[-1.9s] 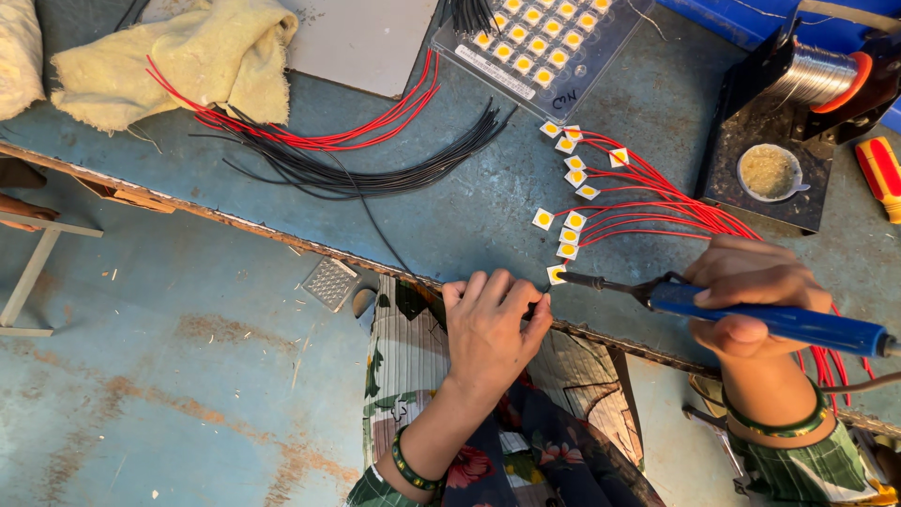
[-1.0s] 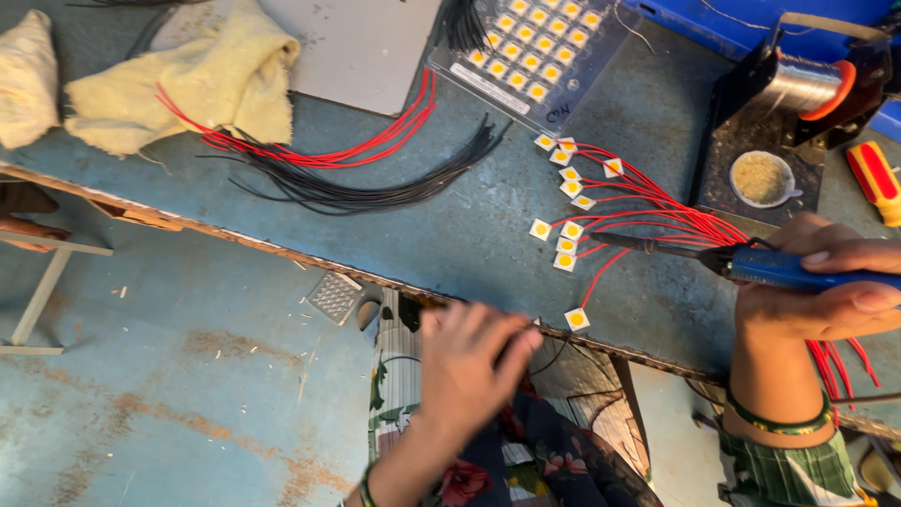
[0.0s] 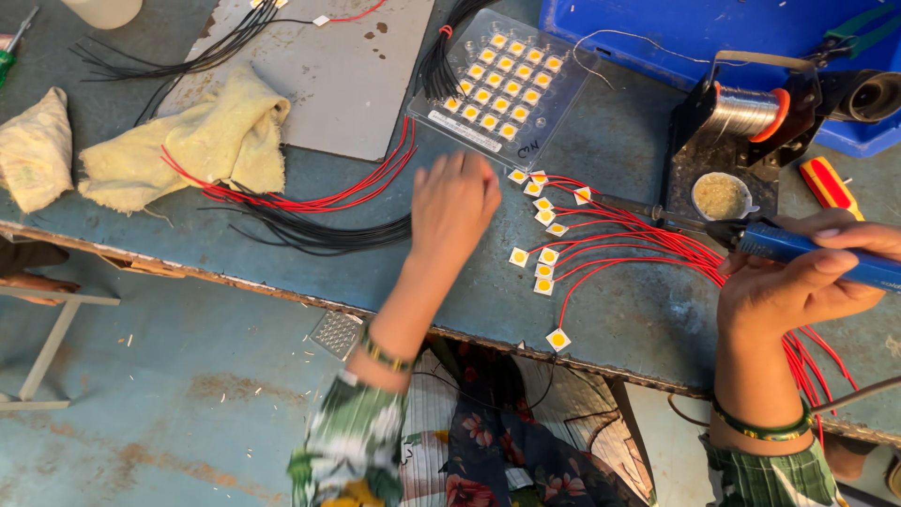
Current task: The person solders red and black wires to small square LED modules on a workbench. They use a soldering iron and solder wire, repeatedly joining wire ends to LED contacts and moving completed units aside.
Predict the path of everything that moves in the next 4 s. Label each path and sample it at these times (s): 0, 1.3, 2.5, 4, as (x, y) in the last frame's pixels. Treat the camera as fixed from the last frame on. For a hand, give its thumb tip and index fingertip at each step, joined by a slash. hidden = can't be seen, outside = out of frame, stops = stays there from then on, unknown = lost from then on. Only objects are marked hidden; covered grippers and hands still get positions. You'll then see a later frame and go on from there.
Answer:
blue soldering iron: (788, 246) (707, 288) (691, 294) (731, 297)
thin black wire: (401, 225) (368, 281) stops
left hand: (495, 186)/(483, 181) (531, 305)/(524, 298) stops
right hand: (829, 266)/(822, 242) (693, 294)/(689, 266) (671, 296)/(672, 271) (755, 295)/(743, 270)

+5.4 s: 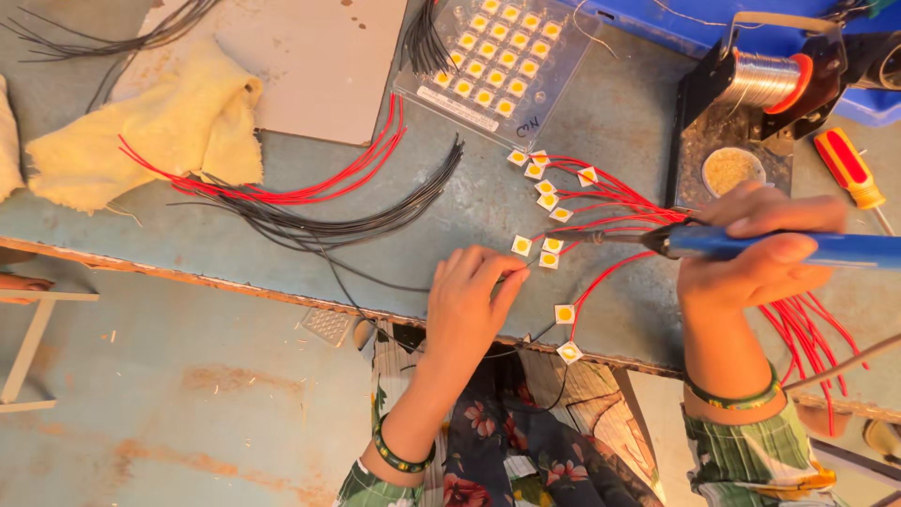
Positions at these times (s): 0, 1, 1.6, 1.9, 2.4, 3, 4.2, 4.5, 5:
blue soldering iron: (753, 246) (716, 253) (694, 256) (689, 258) (686, 263) (713, 262) (742, 234) (750, 238) (740, 233)
thin black wire: (369, 277) (369, 281) (370, 283) (370, 283) (370, 283) (371, 282) (402, 333) stops
thin black wire: hidden hidden hidden hidden hidden hidden hidden (359, 224) (382, 253)
left hand: (523, 274)/(516, 265) (528, 281)/(522, 272) (527, 281)/(521, 273) (526, 281)/(521, 273) (528, 281)/(522, 272) (528, 280)/(522, 273) (448, 163)/(432, 154) (457, 176)/(448, 174) (527, 265)/(519, 252)
right hand: (790, 241)/(763, 222) (712, 248)/(696, 233) (683, 252)/(679, 235) (676, 254)/(672, 237) (671, 258)/(668, 242) (714, 262)/(702, 237) (763, 236)/(746, 209) (774, 240)/(754, 213) (767, 230)/(744, 207)

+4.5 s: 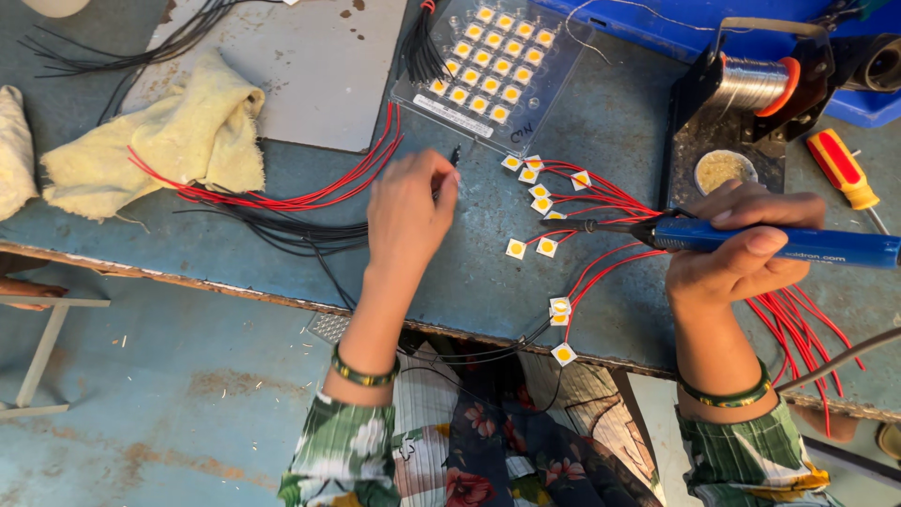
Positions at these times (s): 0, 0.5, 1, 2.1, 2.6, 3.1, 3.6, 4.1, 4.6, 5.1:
blue soldering iron: (743, 239) (734, 234) (697, 241) (686, 239) (679, 243) (675, 249) (706, 243) (750, 229) (749, 215) (738, 221)
square LED module with red lead: (546, 246) (546, 246) (546, 246) (546, 246) (546, 246) (546, 246) (546, 246) (569, 290) stops
thin black wire: (359, 230) (380, 257) (380, 263) (381, 264) (381, 264) (382, 264) (382, 264) (389, 298) (375, 309) (375, 309)
left hand: (455, 181)/(446, 179) (525, 268)/(517, 255) (520, 265)/(517, 258) (520, 263)/(519, 256) (522, 262)/(518, 255) (526, 260)/(521, 255) (529, 260)/(522, 256) (532, 324)/(530, 296) (444, 174)/(431, 168) (477, 220)/(471, 214)
right hand: (766, 242)/(748, 214) (759, 231)/(739, 208) (690, 235)/(686, 221) (677, 233)/(677, 220) (665, 230)/(669, 224) (660, 239)/(664, 230) (703, 237)/(699, 223) (789, 224)/(766, 202) (774, 209)/(743, 196) (757, 212)/(732, 200)

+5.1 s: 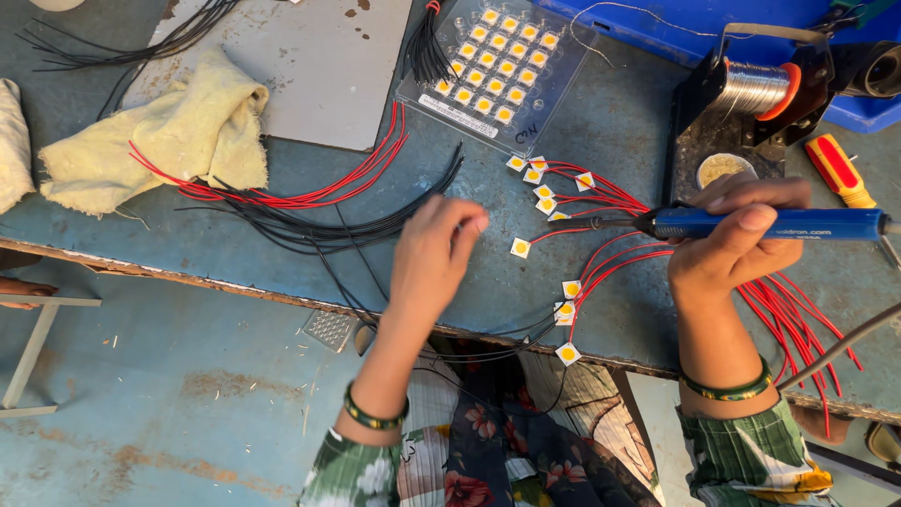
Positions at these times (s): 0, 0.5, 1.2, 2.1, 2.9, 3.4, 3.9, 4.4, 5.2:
blue soldering iron: (739, 224) (685, 232) (663, 239) (659, 244) (732, 222) (827, 188) (833, 159) (793, 172) (724, 217)
square LED module with red lead: (520, 248) (520, 248) (520, 248) (520, 248) (520, 248) (545, 287) stops
square LED module with red lead: (546, 204) (546, 204) (546, 204) (546, 204) (546, 204) (546, 204) (544, 216) (504, 220) (504, 220)
thin black wire: (369, 237) (378, 254) (381, 258) (383, 259) (386, 257) (396, 279) stops
thin black wire: hidden hidden hidden hidden hidden hidden hidden (348, 227) (379, 263)
left hand: (479, 221)/(474, 214) (500, 261)/(497, 250) (501, 267)/(500, 256) (502, 268)/(501, 257) (506, 267)/(503, 256) (526, 304)/(521, 286) (546, 242)/(561, 220) (446, 173)/(435, 166) (502, 275)/(493, 269)
right hand: (758, 215)/(732, 203) (687, 237)/(677, 211) (659, 246)/(654, 222) (654, 246)/(651, 224) (752, 224)/(738, 198) outside/(857, 184) (896, 178)/(856, 156) (855, 178)/(815, 161) (759, 216)/(720, 199)

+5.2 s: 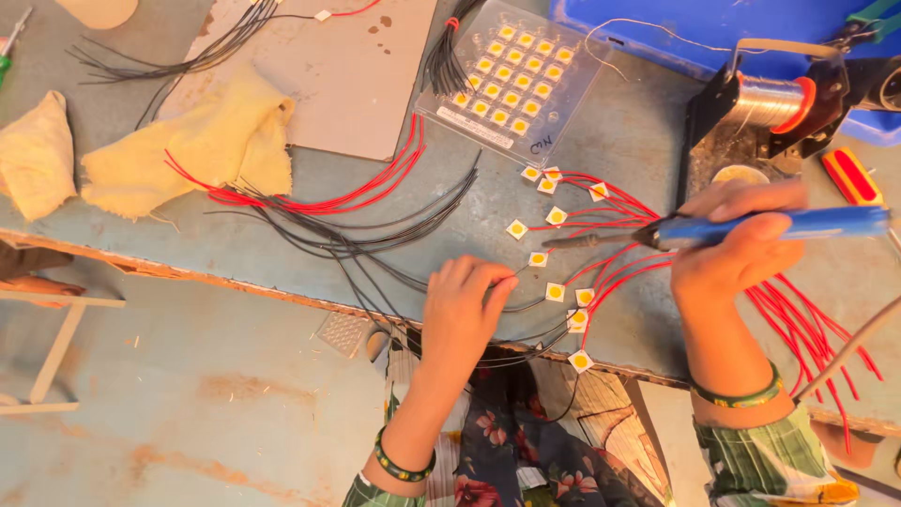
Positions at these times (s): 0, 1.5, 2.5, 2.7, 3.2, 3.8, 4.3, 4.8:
blue soldering iron: (739, 228) (677, 247) (673, 252) (653, 271) (733, 248) (759, 222) (732, 211) (737, 209)
square LED module with red lead: (538, 259) (538, 259) (538, 259) (538, 259) (538, 259) (550, 277) stops
left hand: (515, 283)/(506, 276) (522, 282)/(517, 276) (523, 282)/(518, 278) (523, 281)/(517, 277) (522, 282)/(515, 278) (510, 278)/(501, 264) (464, 183)/(450, 173) (469, 155)/(460, 151)
right hand: (775, 227)/(735, 210) (672, 249)/(670, 231) (661, 253)/(661, 233) (636, 274)/(641, 251) (755, 256)/(732, 223) (804, 225)/(769, 201) (752, 207)/(727, 193) (756, 201)/(732, 191)

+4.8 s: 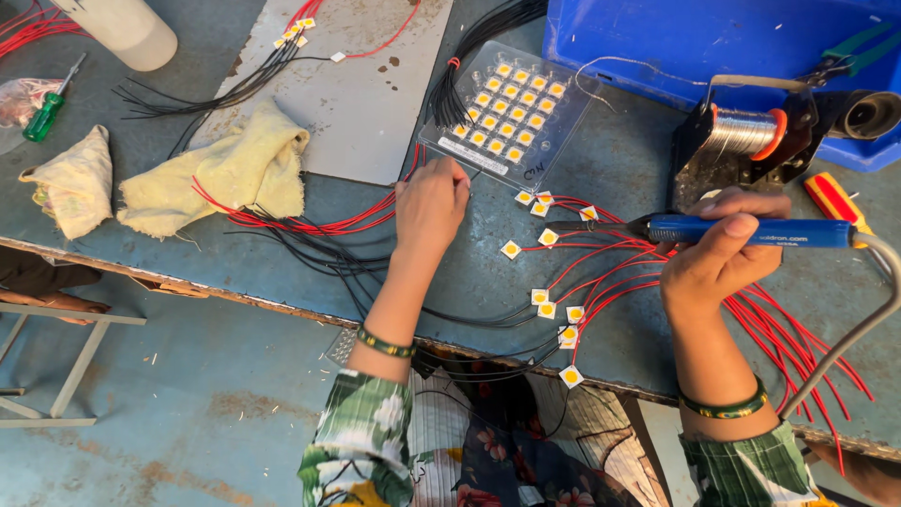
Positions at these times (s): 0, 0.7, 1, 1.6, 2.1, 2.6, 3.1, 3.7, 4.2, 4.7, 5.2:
blue soldering iron: (725, 231) (729, 223) (741, 219) (724, 223) (716, 229) (687, 256) (668, 280) (653, 283) (659, 285) (655, 283) (650, 284)
square LED module with red lead: (511, 249) (522, 287) stops
square LED module with red lead: (548, 238) (548, 238) (550, 237) (527, 266) stops
thin black wire: hidden hidden hidden (377, 250) (377, 254) (381, 275) stops
left hand: (471, 181)/(462, 176) (529, 280)/(521, 261) (549, 247)/(552, 226) (463, 214)/(449, 204) (473, 237)/(465, 224) (502, 307)/(500, 294) (504, 311)/(500, 304) stops
right hand: (740, 223)/(721, 214) (756, 213)/(728, 207) (773, 209)/(737, 205) (751, 213)/(723, 209) (735, 219)/(712, 214) (690, 260)/(680, 235) (661, 281)/(659, 262) (642, 287)/(642, 267) (653, 290)/(650, 266) (646, 286)/(646, 265) (643, 290)/(639, 264)

